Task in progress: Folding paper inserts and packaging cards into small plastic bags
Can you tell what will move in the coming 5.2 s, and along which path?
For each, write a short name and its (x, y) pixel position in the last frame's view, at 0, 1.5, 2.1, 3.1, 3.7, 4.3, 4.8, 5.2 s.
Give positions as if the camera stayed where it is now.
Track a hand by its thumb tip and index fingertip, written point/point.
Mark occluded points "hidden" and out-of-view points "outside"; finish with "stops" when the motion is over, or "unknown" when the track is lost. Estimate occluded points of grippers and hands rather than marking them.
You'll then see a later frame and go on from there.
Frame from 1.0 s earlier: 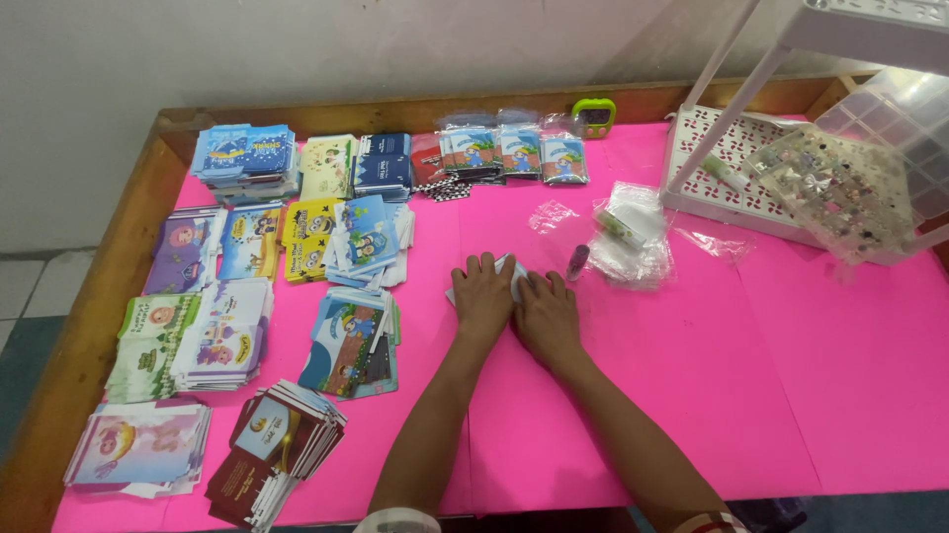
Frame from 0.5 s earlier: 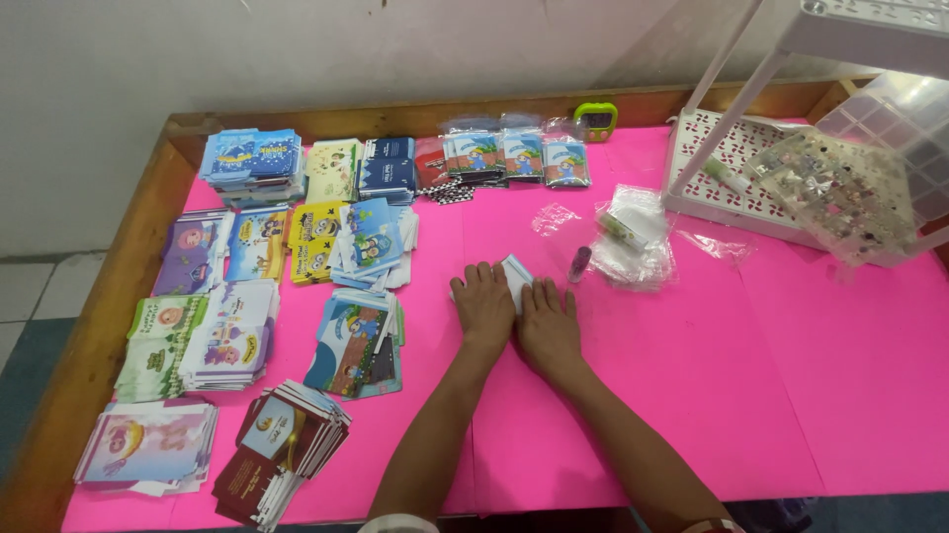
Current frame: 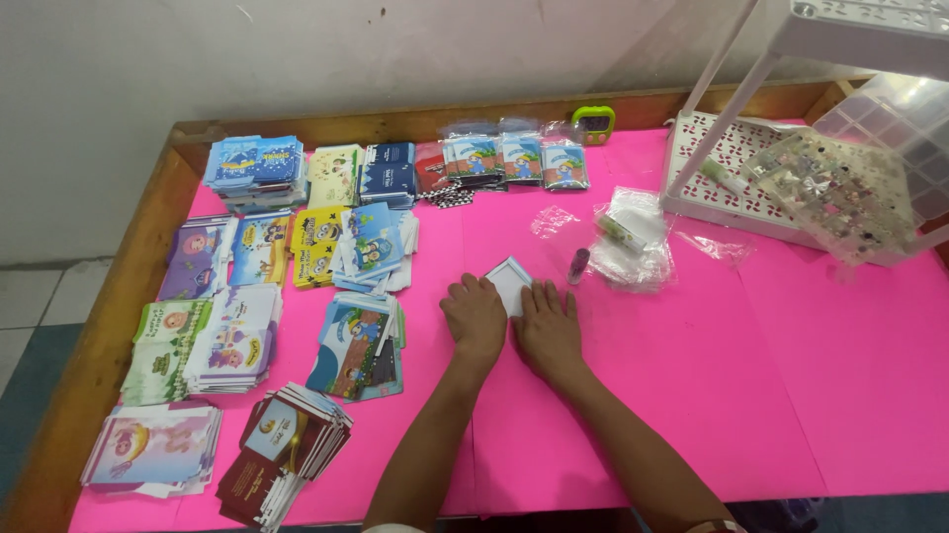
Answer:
blue cartoon paper card envelope: (504, 289) (519, 281) (518, 281) (492, 252) (522, 269) (500, 267) stops
left hand: (482, 297)/(479, 288) (503, 283)/(506, 277) (504, 280)/(509, 271) (467, 262)/(471, 245) (485, 284)/(495, 251) (486, 280)/(480, 239) stops
right hand: (514, 317)/(526, 291) (492, 339)/(517, 294) (490, 334)/(510, 300) (492, 322)/(512, 290) (540, 291)/(542, 275) (606, 282)/(608, 276) (611, 275)/(617, 268) (626, 267)/(629, 266)

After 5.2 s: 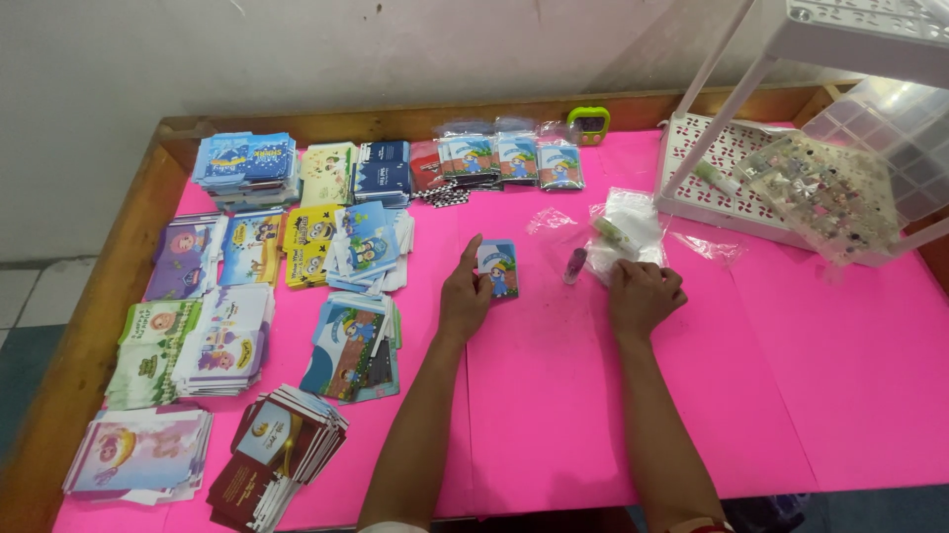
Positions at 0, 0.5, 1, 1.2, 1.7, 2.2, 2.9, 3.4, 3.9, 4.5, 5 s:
blue cartoon paper card envelope: (497, 269) (497, 270) (501, 275) (502, 280) (505, 284) (506, 282) (486, 260) (490, 273) (494, 297) (492, 302) (484, 284)
small clear plastic bag: hidden (631, 259) (624, 262) (550, 269) (521, 280) (508, 287) (520, 320) (531, 312) (509, 305) (517, 333) (516, 331)
green and white glue stick: (614, 237) (614, 237) (609, 238) (601, 241) (561, 251) stops
left hand: (483, 281)/(477, 238) (483, 280)/(480, 237) (489, 286)/(503, 272) (494, 284)/(503, 278) (496, 281)/(494, 286) (505, 297)/(504, 293) (480, 280)/(453, 231) (483, 281)/(475, 243) (494, 274)/(503, 278) (503, 285)/(502, 290) (487, 275)/(471, 240)
right hand: (620, 266)/(624, 265) (633, 264)/(633, 260) (612, 271)/(610, 270) (544, 287)/(544, 286) (510, 293)/(519, 285) (510, 296)/(505, 271) (522, 293)/(522, 284) (528, 286)/(535, 268) (514, 287)/(514, 287) (517, 299)/(517, 285) (514, 299)/(510, 289)

